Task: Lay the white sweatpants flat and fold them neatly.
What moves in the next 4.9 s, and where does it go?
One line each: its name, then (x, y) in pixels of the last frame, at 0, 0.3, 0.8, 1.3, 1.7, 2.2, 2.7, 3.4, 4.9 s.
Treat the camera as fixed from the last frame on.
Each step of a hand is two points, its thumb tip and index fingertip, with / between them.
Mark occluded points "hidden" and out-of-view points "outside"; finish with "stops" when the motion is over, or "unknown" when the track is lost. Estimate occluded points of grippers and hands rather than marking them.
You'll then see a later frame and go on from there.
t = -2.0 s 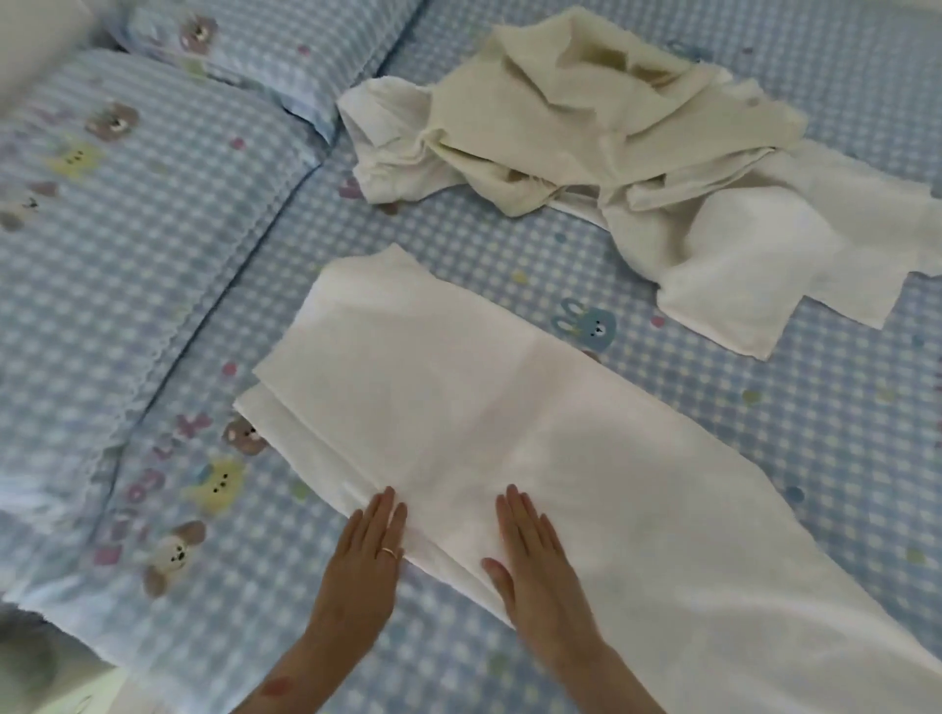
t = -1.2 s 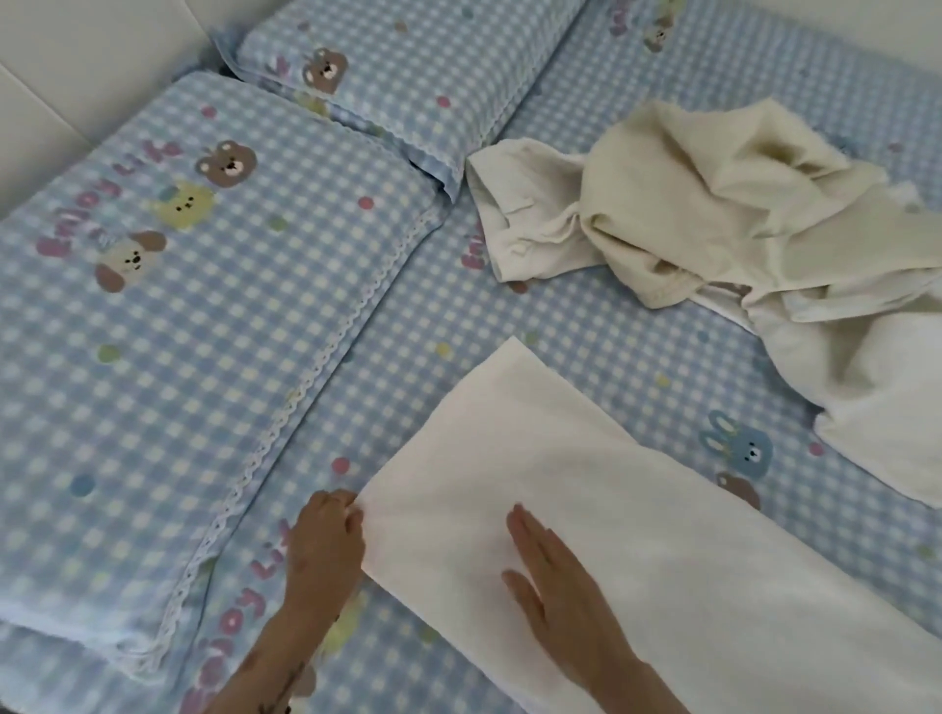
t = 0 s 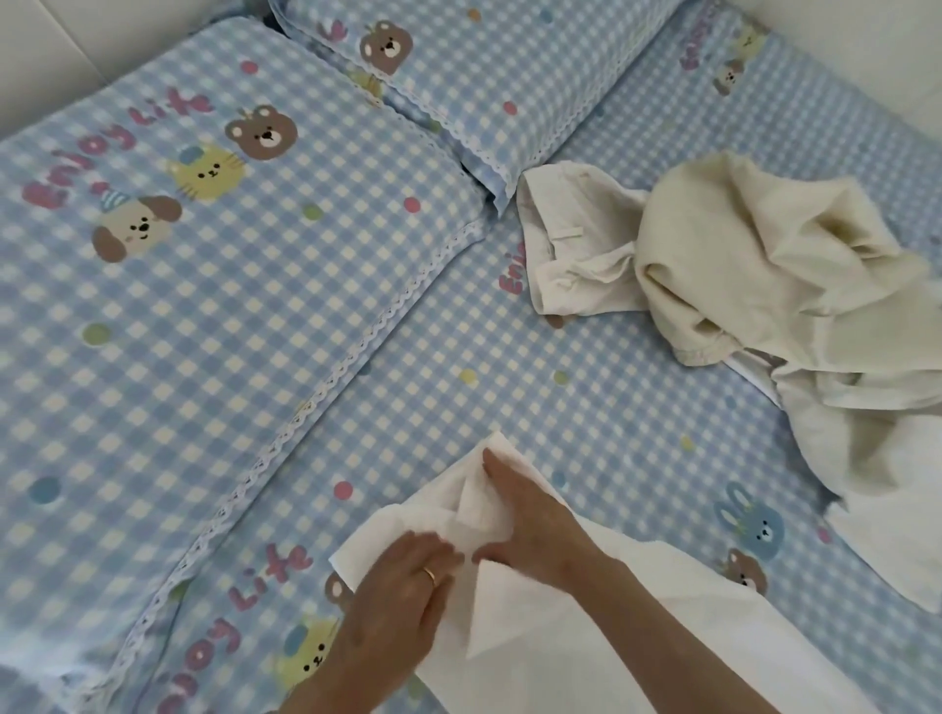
white sweatpants: (589, 640) (578, 616) (585, 602) (585, 566) (570, 552) (574, 564) (545, 551) (646, 671) (646, 671)
left hand: (460, 567)/(465, 564) (398, 543)/(401, 542) (367, 555)/(379, 536) (348, 565)/(343, 566) (340, 557)/(344, 556) (384, 548)/(366, 547) (343, 562)/(348, 560) (440, 535)/(419, 482) outside
right hand: (469, 547)/(484, 452) (511, 454)/(481, 426) (521, 460)/(527, 458) (558, 386)/(553, 383) (536, 393)/(538, 383) (532, 425)/(529, 415) (542, 365)/(535, 366) (635, 527)/(671, 518) outside

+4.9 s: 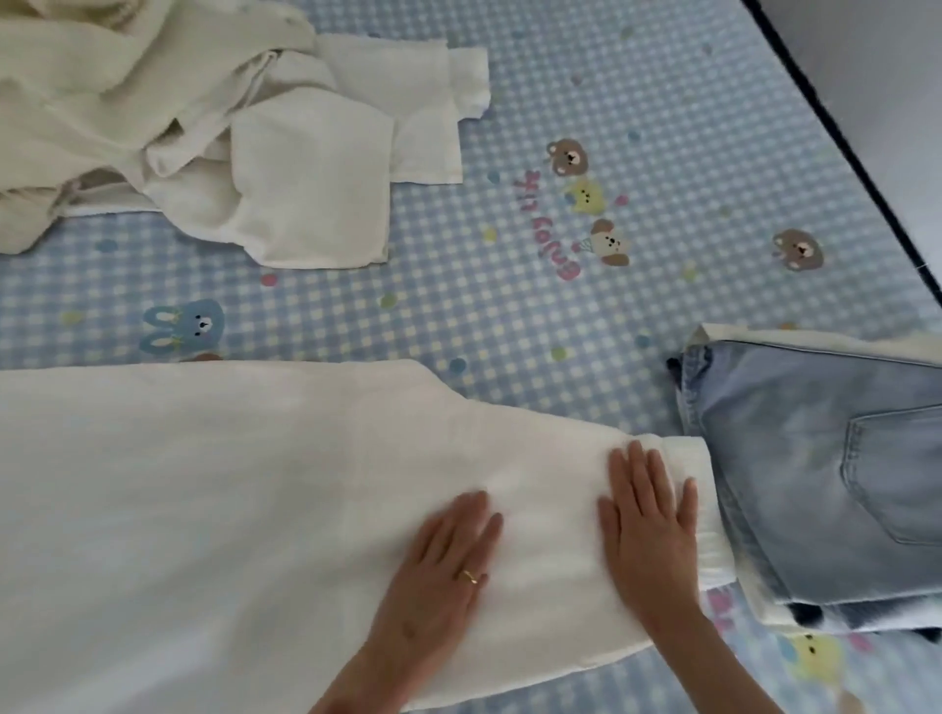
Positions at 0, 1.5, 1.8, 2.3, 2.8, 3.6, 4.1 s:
white sweatpants: (294, 530) (143, 583) (88, 575) (111, 549) outside outside hidden
left hand: (482, 568)/(489, 513) (488, 538)/(509, 490) (194, 577)/(208, 553) (162, 508)/(163, 521) outside outside unknown
right hand: (609, 500)/(619, 460) (563, 547)/(481, 525) (282, 587)/(280, 518) (281, 537)/(320, 480) (5, 542)/(15, 483) outside unknown

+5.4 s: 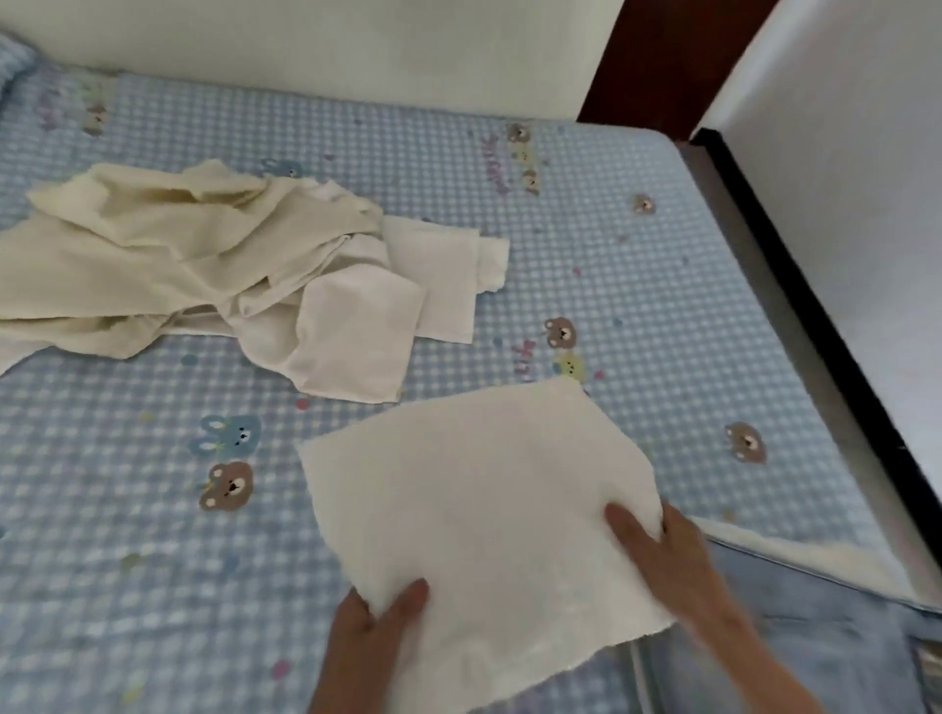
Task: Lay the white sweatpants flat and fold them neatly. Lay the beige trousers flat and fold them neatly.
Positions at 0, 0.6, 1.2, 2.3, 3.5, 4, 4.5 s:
beige trousers: (169, 250) (169, 250) (169, 250) (169, 250) (264, 409) (287, 558) (174, 582)

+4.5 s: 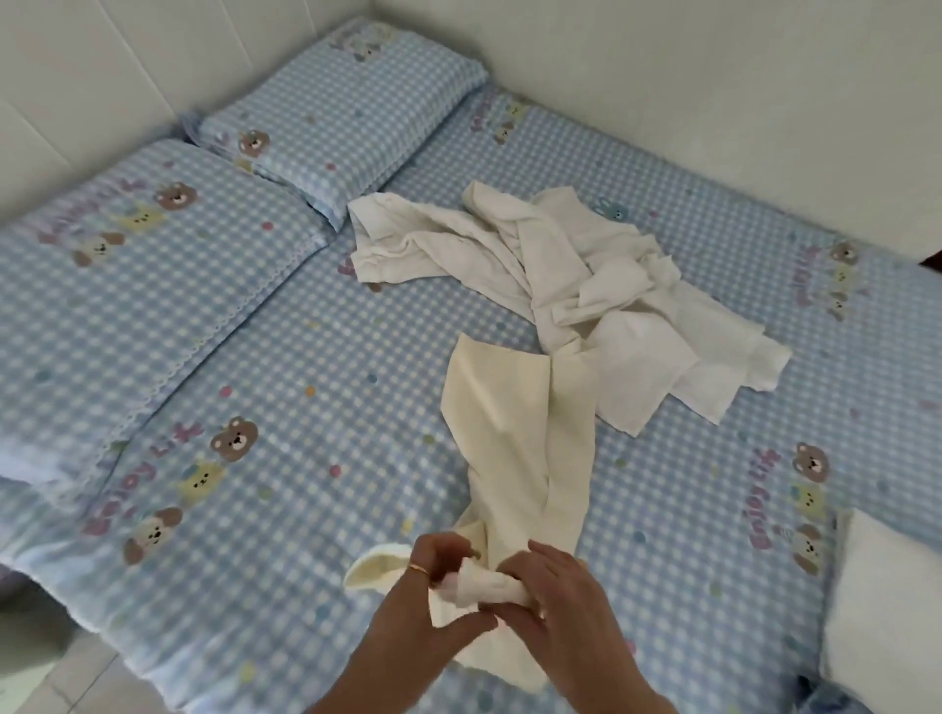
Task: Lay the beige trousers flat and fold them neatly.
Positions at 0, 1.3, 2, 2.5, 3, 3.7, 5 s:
beige trousers: (515, 478) (624, 446) (661, 489) (678, 461) (685, 443) (660, 438) (905, 581)

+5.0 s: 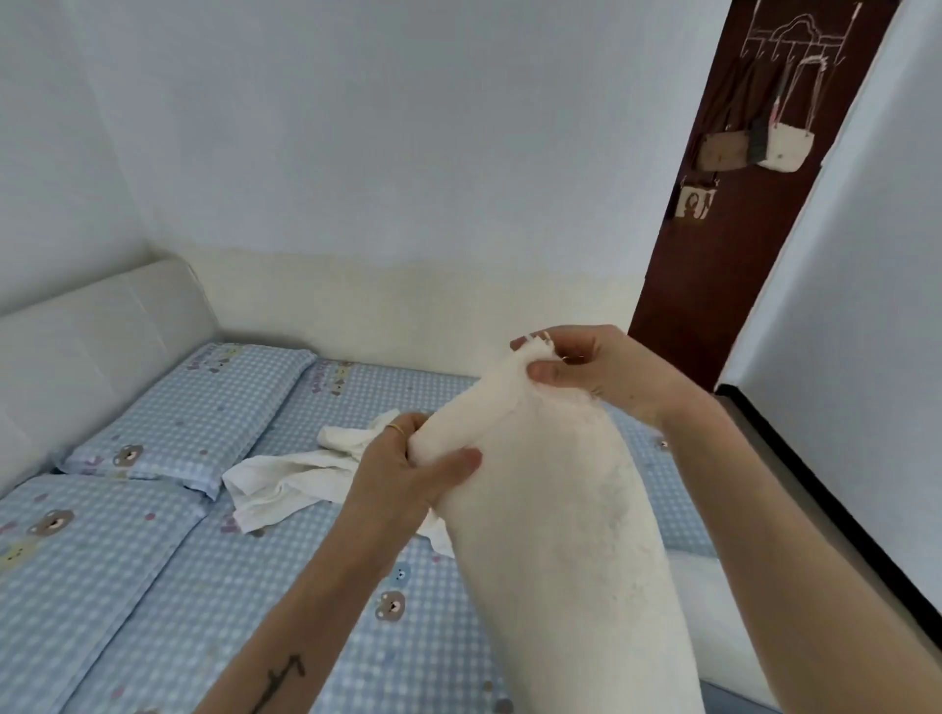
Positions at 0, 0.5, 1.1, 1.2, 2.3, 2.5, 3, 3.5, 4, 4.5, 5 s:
beige trousers: (567, 545) (336, 707) outside outside outside outside outside outside outside outside outside
left hand: (483, 456)/(457, 433) (180, 651)/(153, 645) outside outside/(108, 713) outside (499, 689)/(504, 662) outside/(471, 695) outside outside outside outside
right hand: (531, 372)/(516, 348) (239, 561)/(235, 562) (164, 651)/(163, 641) (179, 659)/(189, 638) outside outside outside outside/(261, 701) (166, 689)/(193, 667) (313, 686)/(316, 692) outside

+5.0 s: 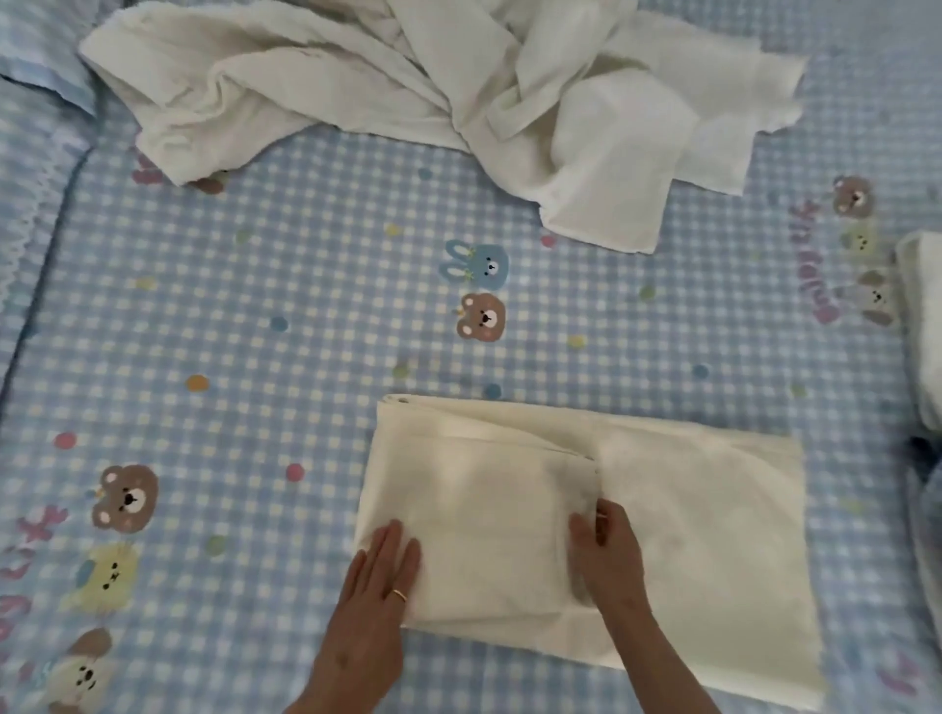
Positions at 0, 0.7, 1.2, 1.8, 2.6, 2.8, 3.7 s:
beige trousers: (581, 537) (600, 529) (631, 544) (577, 521) (475, 519) (495, 521) outside
left hand: (388, 621)/(416, 541) (589, 499)/(582, 457) (777, 470)/(789, 449) (525, 394)/(563, 398) (410, 511)/(376, 487) (423, 500)/(400, 483) outside
right hand: (580, 518)/(586, 507) (711, 564)/(711, 543) (776, 618)/(822, 584) (571, 595)/(619, 518) (543, 525)/(591, 503) (584, 515)/(591, 520) outside

